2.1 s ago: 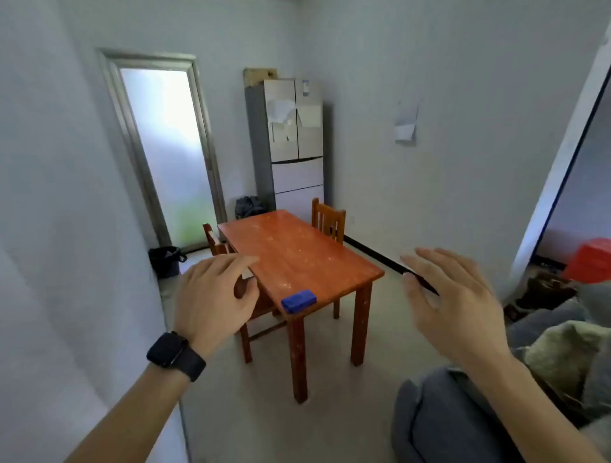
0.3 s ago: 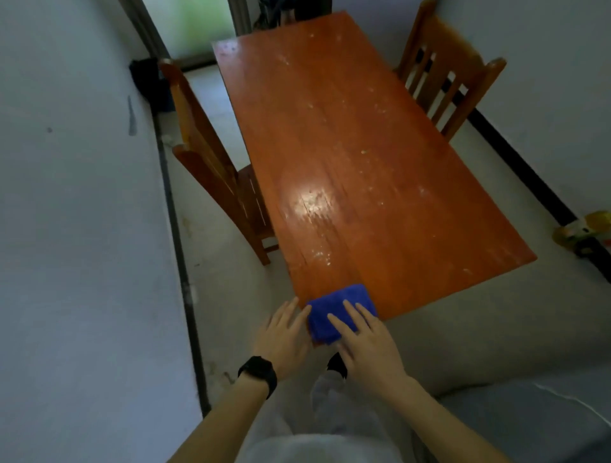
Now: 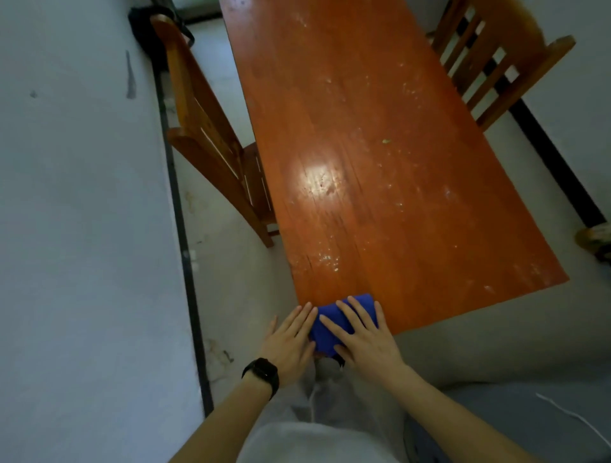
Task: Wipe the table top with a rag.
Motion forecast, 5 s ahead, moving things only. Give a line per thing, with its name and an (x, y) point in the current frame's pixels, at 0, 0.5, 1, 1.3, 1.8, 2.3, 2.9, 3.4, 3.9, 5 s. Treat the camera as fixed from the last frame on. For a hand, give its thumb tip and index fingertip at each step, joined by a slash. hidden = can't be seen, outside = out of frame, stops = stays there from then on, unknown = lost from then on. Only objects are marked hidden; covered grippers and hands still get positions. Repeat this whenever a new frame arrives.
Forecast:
blue rag: (344, 323) (319, 291) (271, 172) (298, 276) (306, 304) (339, 363) (349, 349) (344, 276) (273, 159) (333, 260)
left hand: (314, 338)/(313, 306) (294, 292)/(284, 268) (297, 298)/(287, 278) (300, 315)/(297, 301) (310, 349)/(309, 335) (305, 356)/(313, 344) (309, 334)/(299, 326) (324, 284)/(301, 266) (323, 275)/(302, 260) (327, 278)/(304, 260)
right hand: (340, 357)/(329, 318) (322, 295)/(316, 272) (284, 173)/(271, 157) (316, 272)/(293, 273) (327, 301)/(300, 302) (352, 353)/(326, 351) (362, 346)/(335, 341) (363, 278)/(337, 271) (286, 164)/(271, 151) (347, 255)/(325, 250)

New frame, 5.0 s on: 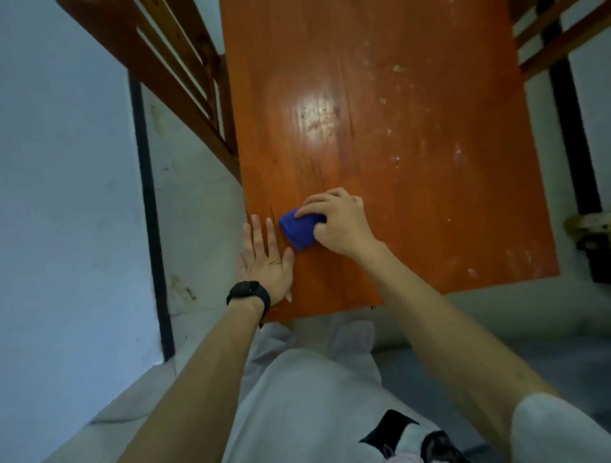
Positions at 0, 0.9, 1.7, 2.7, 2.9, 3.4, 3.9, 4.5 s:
blue rag: (301, 228) (407, 297) (337, 270) (540, 240) (491, 245) (384, 243) (475, 198) (418, 187)
left hand: (292, 247)/(267, 219) (293, 265)/(278, 231) (289, 260)/(270, 227) (410, 257)/(379, 225) (413, 256)/(381, 223) (332, 250)/(304, 224) (319, 252)/(299, 227) (318, 253)/(297, 227)
right hand: (320, 224)/(294, 214) (399, 319)/(415, 290) (340, 291)/(340, 259) (528, 265)/(546, 230) (500, 276)/(491, 240) (394, 272)/(385, 235) (470, 215)/(479, 182) (417, 207)/(420, 172)

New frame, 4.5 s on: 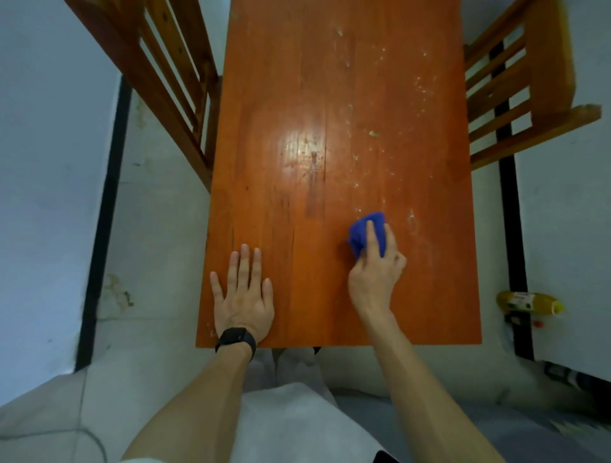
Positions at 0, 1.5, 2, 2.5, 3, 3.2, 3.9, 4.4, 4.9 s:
blue rag: (368, 236) (469, 228) (498, 265) (486, 231) (479, 209) (423, 184) (402, 225) (404, 262) (494, 345)
left hand: (265, 280)/(250, 250) (267, 275)/(248, 252) (352, 262)/(334, 233) (356, 262)/(335, 233) (355, 259)/(335, 231) (354, 259)/(335, 231) (354, 258)/(332, 229) (337, 266)/(325, 236) (287, 307)/(279, 271)
right hand: (364, 254)/(371, 223) (465, 241)/(472, 219) (492, 279)/(502, 257) (483, 250)/(489, 225) (475, 231)/(482, 203) (425, 206)/(430, 174) (405, 253)/(405, 218) (402, 291)/(410, 257) (478, 357)/(508, 344)

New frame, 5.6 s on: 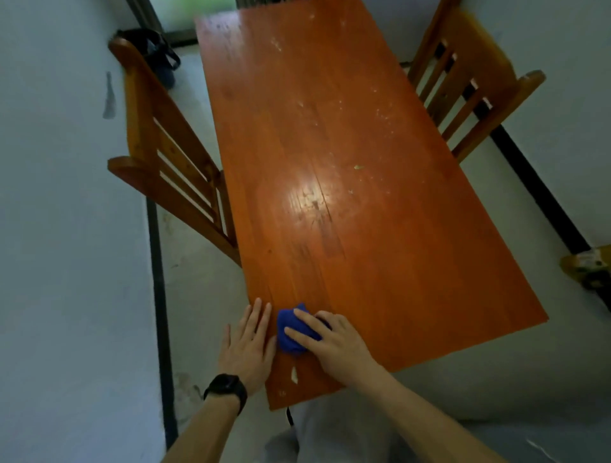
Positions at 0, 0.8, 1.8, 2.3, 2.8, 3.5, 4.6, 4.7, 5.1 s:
blue rag: (299, 328) (393, 179) (400, 162) (399, 150) (431, 171) (492, 175) (479, 194) (419, 219) (453, 231)
left hand: (277, 333)/(264, 302) (282, 271)/(265, 247) (298, 206)/(285, 185) (298, 205)/(285, 183) (307, 203)/(293, 182) (350, 193)/(337, 174) (348, 196)/(336, 176) (349, 196)/(337, 177) (305, 273)/(287, 248)
right hand: (319, 348)/(294, 326) (392, 192)/(397, 169) (397, 170)/(407, 152) (398, 160)/(406, 139) (426, 188)/(434, 163) (488, 191)/(503, 168) (478, 212)/(487, 185) (426, 242)/(419, 214) (449, 250)/(470, 227)

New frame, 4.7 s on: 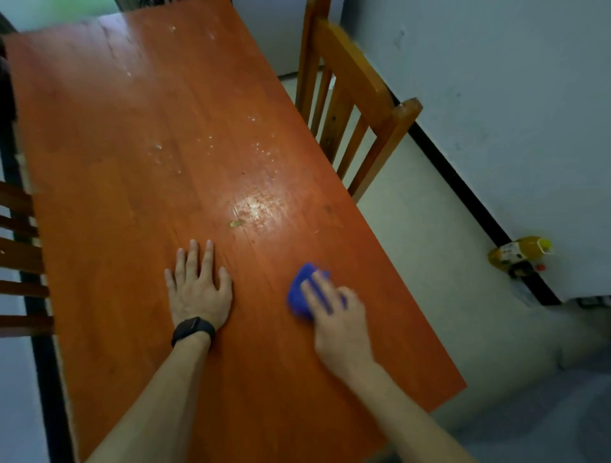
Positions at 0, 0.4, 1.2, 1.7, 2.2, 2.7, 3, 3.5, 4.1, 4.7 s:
blue rag: (309, 291) (351, 299) outside outside outside outside outside (264, 462) outside outside
left hand: (223, 268)/(206, 243) (155, 404)/(131, 367) outside outside outside outside outside outside outside outside
right hand: (321, 320)/(307, 285) (349, 325)/(370, 292) outside outside outside outside outside outside/(277, 444) outside outside

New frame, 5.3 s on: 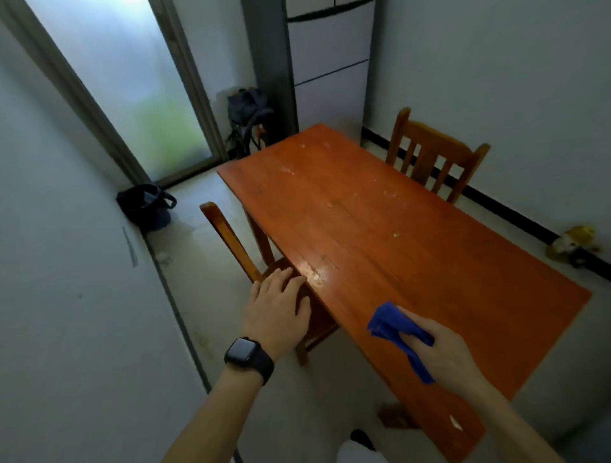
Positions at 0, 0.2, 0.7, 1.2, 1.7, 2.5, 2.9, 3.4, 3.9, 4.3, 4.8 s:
blue rag: (397, 329) (375, 306) (338, 238) (349, 209) (427, 222) (359, 170) (354, 167) (355, 190) (362, 177) (353, 167) (356, 163)
left hand: (308, 294)/(305, 270) (290, 263)/(292, 245) (284, 210)/(292, 200) (322, 191)/(330, 186) (336, 194)/(343, 184) (337, 193)/(344, 182) (337, 193)/(343, 182) (336, 193)/(342, 183) (336, 190)/(343, 184) (330, 160)/(337, 151) (331, 161)/(338, 152)
right hand: (403, 330)/(397, 307) (379, 308)/(377, 287) (343, 238)/(344, 225) (351, 212)/(360, 203) (424, 223)/(441, 223) (364, 176)/(365, 163) (359, 171)/(357, 160) (361, 197)/(363, 184) (364, 180)/(371, 173) (349, 177)/(360, 166) (352, 170)/(362, 160)

